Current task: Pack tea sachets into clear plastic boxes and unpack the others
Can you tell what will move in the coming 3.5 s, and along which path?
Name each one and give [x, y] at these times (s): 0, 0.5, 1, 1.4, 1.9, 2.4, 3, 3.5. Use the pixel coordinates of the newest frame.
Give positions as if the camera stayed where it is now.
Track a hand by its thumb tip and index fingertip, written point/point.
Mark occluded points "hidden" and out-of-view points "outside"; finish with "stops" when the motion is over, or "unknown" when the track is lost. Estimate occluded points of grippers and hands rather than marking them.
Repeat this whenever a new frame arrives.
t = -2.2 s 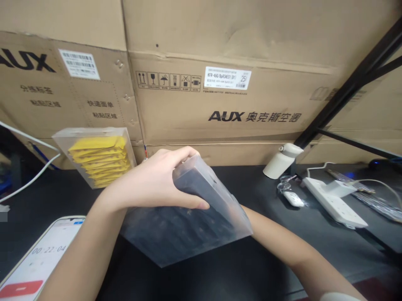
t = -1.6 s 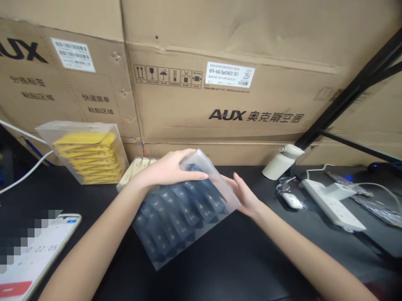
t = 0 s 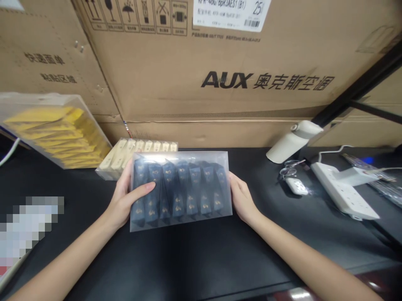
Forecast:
clear plastic box: [181, 191] [178, 190] [176, 190] [178, 190] [187, 201] [201, 207] [189, 178] [180, 172]
bunch of dark blue tea sachets: [209, 189] [207, 190] [206, 189] [209, 190] [213, 208] [225, 212] [300, 171] [260, 157]
bunch of dark blue tea sachets: [175, 193] [172, 193] [170, 192] [171, 193] [172, 207] [186, 211] [174, 190] [169, 182]
bunch of dark blue tea sachets: [146, 195] [143, 194] [139, 195] [140, 194] [140, 206] [158, 210] [139, 196] [137, 190]
left hand: [156, 178]/[143, 152] [154, 177]/[146, 153] [150, 175]/[146, 156] [151, 177]/[144, 152] [151, 187]/[143, 154] [169, 206]/[160, 166] [146, 184]/[145, 178] [142, 175]/[141, 173]
right hand: [228, 172]/[214, 172] [227, 174]/[218, 178] [231, 171]/[222, 175] [221, 179]/[224, 179] [225, 208]/[212, 180] [207, 207]/[208, 181] [284, 159]/[273, 139] [246, 154]/[256, 145]

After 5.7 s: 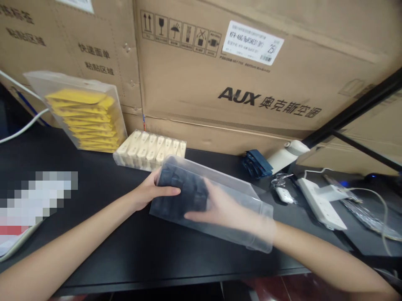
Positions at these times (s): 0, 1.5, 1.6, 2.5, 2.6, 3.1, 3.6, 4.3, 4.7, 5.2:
clear plastic box: [210, 203] [183, 152] [186, 152] [185, 159] [186, 160] [194, 180] [199, 187] [207, 205] [210, 204] [189, 167]
bunch of dark blue tea sachets: [193, 196] hidden hidden [247, 160] [246, 158] [243, 160] stops
bunch of dark blue tea sachets: [167, 191] [147, 169] [148, 170] [150, 171] [151, 172] [159, 178] [160, 180] [173, 186] [183, 199] [272, 162]
left hand: [181, 191]/[177, 173] [151, 154]/[152, 153] [151, 153]/[152, 153] [156, 156]/[154, 156] [157, 158]/[155, 157] [169, 168]/[169, 165] [173, 173]/[171, 168] [175, 175]/[177, 170] [179, 174]/[181, 170] [153, 148]/[161, 152]

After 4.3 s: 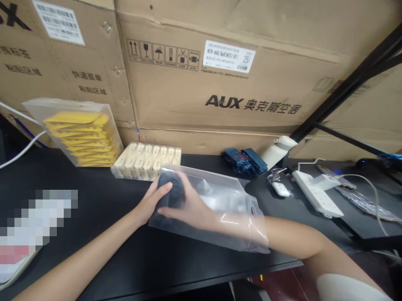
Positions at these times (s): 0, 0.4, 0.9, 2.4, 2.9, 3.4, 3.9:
clear plastic box: [206, 207] [209, 206] [185, 173] [190, 193] [196, 221] [177, 221] [177, 220]
bunch of dark blue tea sachets: [171, 192] [181, 204] [262, 159] [221, 154] [221, 160] stops
left hand: [172, 182]/[174, 177] [175, 180]/[177, 176] [149, 159]/[156, 161] [154, 167]/[166, 172] [171, 187]/[172, 178] [153, 202]/[153, 192] unknown
right hand: [159, 216]/[166, 168] [172, 211]/[171, 172] [249, 159]/[256, 140] [212, 167]/[211, 162] [227, 166]/[223, 168] [217, 175]/[214, 176] [207, 171]/[206, 174]

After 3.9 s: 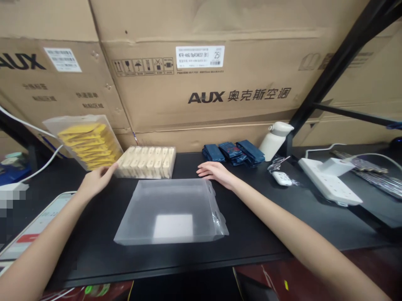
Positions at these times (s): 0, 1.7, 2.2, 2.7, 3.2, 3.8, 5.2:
clear plastic box: [171, 212] [173, 221] [146, 214] [108, 204] [57, 192] stops
clear plastic box of beige sachets: [145, 162] [189, 160] [197, 150] [184, 170] [176, 181] [168, 187] [183, 208]
right hand: [199, 165]/[198, 168] [217, 152]/[209, 154] [219, 152]/[213, 151] [210, 161]/[202, 164] [204, 165]/[196, 167] [202, 167]/[194, 163] [194, 174]/[186, 179]

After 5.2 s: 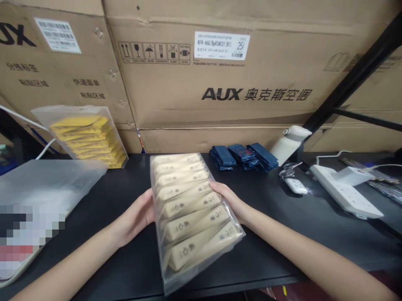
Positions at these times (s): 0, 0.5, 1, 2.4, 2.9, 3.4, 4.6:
clear plastic box of beige sachets: [190, 215] [164, 174] [163, 172] [178, 201] [191, 207] [183, 188] [146, 149]
bunch of beige tea sachets: [198, 241] [190, 188] [192, 179] [213, 202] [219, 204] [231, 184] [213, 195]
bunch of beige tea sachets: [185, 198] [158, 170] [159, 167] [169, 202] [180, 208] [176, 190] [141, 159]
left hand: [153, 189]/[176, 187] [152, 183]/[151, 164] [154, 183]/[156, 167] [127, 181]/[145, 172] [149, 202]/[156, 192] [146, 178]/[149, 175] [107, 159]/[116, 152]
right hand: [210, 180]/[198, 184] [200, 200]/[197, 183] [208, 181]/[207, 186] [204, 199]/[200, 184] [203, 203]/[199, 186] [219, 181]/[218, 168] [227, 218]/[213, 192]

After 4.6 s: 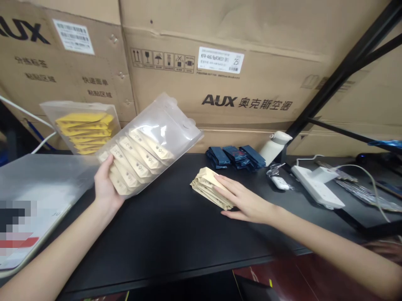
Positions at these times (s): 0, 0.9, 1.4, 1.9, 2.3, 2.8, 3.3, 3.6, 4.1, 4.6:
clear plastic box of beige sachets: [151, 146] [147, 148] [149, 152] [170, 169] [189, 195] [188, 192] [158, 152] [141, 137] stops
bunch of beige tea sachets: [212, 188] [207, 156] [209, 156] [212, 158] stops
bunch of beige tea sachets: [146, 155] [144, 155] [148, 157] [164, 172] [177, 194] [176, 194] [242, 151] [209, 193] [207, 198] [203, 189]
left hand: [115, 153]/[122, 147] [115, 154]/[122, 149] [120, 155]/[127, 151] [138, 163]/[146, 159] [150, 173]/[157, 170] [155, 174]/[159, 169] [118, 154]/[122, 149] [103, 150]/[108, 145] stops
right hand: [223, 209]/[211, 186] [205, 168]/[204, 153] [209, 168]/[209, 152] [214, 153]/[215, 151] unknown

